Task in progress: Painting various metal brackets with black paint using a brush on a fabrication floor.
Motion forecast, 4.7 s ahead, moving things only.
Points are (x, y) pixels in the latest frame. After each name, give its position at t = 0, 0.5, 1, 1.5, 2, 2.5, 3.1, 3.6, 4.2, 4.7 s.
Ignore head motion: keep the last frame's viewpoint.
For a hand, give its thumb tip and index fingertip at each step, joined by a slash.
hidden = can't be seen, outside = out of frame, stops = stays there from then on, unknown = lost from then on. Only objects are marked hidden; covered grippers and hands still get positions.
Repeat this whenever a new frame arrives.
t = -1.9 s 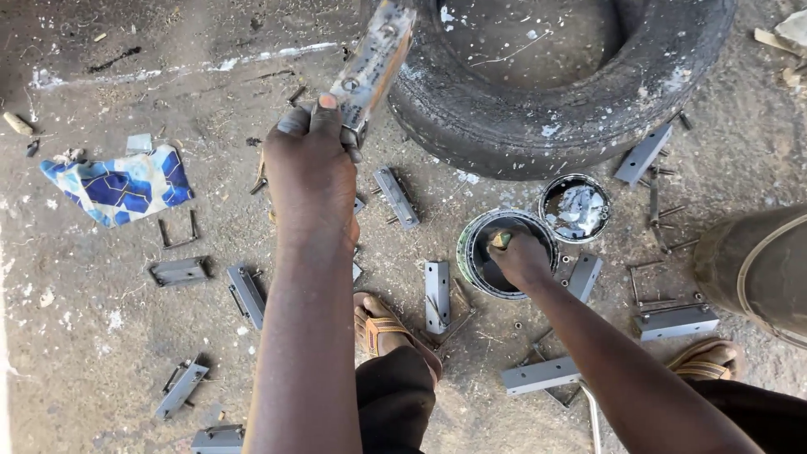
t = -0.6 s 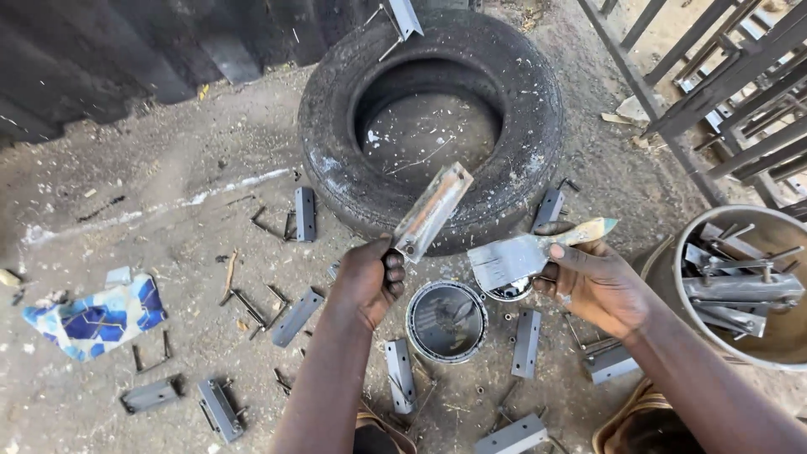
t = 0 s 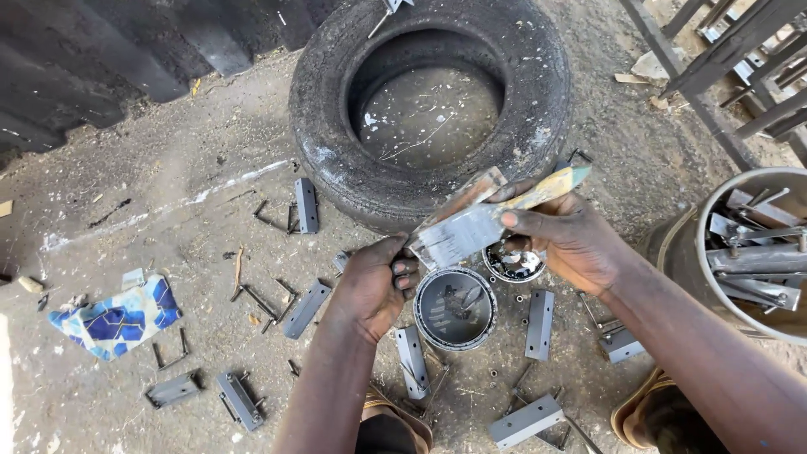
long metal angle bracket with holes: (456, 212) (452, 213) (448, 234) (436, 235) (435, 229) (445, 220) (471, 227) (470, 221) (477, 211) (474, 215)
paintbrush with green-tipped wooden handle: (501, 217) (497, 218) (545, 182) (578, 156) (555, 190) (520, 246) (537, 195) (589, 162) (565, 203) (581, 176)
left hand: (402, 231)/(405, 246) (403, 233)/(404, 247) (398, 239)/(396, 255) (377, 256)/(373, 270) (383, 252)/(381, 268) (390, 251)/(392, 265) (423, 255)/(428, 267) (415, 254)/(425, 264) (421, 248)/(430, 264) (422, 254)/(429, 269)
right hand: (512, 220)/(504, 190) (514, 219)/(505, 195) (554, 191)/(548, 173) (554, 175)/(562, 165) (532, 203)/(533, 187) (508, 264)/(501, 247) (541, 200)/(533, 187) (552, 202)/(541, 174) (559, 214)/(542, 192) (569, 200)/(563, 179)

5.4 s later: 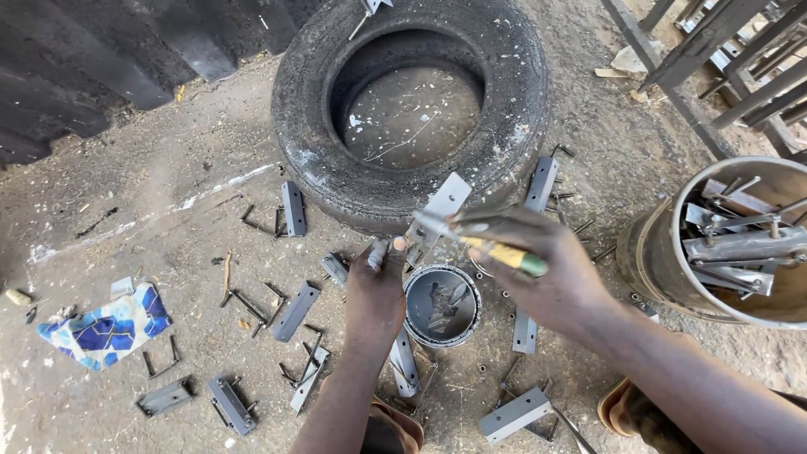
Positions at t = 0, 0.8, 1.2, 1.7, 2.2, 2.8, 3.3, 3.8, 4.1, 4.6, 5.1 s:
long metal angle bracket with holes: (435, 217) (439, 214) (448, 223) (418, 229) (441, 284) (474, 333) (450, 321) (428, 254) (487, 263) (510, 302) (516, 306)
paintbrush with green-tipped wooden handle: (479, 243) (488, 236) (573, 156) (515, 198) (493, 238) (470, 289) (494, 269) (666, 249) outside outside outside
dark flat metal bracket with bolts: hidden hidden hidden hidden hidden hidden hidden hidden hidden outside (755, 424)
left hand: (401, 245)/(408, 273) (397, 237)/(411, 257) (402, 244)/(412, 257) (371, 251)/(383, 267) (394, 279)/(400, 286) (441, 305)/(433, 316) (421, 292)/(425, 291) (401, 241)/(397, 243) (449, 238)/(428, 244) (484, 282)/(464, 290) (482, 291)/(468, 303)
right hand: (478, 275)/(449, 261) (483, 237)/(474, 218) (552, 170)/(547, 154) (504, 218)/(494, 203) (501, 260)/(490, 248) (474, 313)/(473, 316) (493, 288)/(499, 291) (557, 321)/(573, 320) (768, 246)/(772, 238) outside (740, 451)/(738, 448)

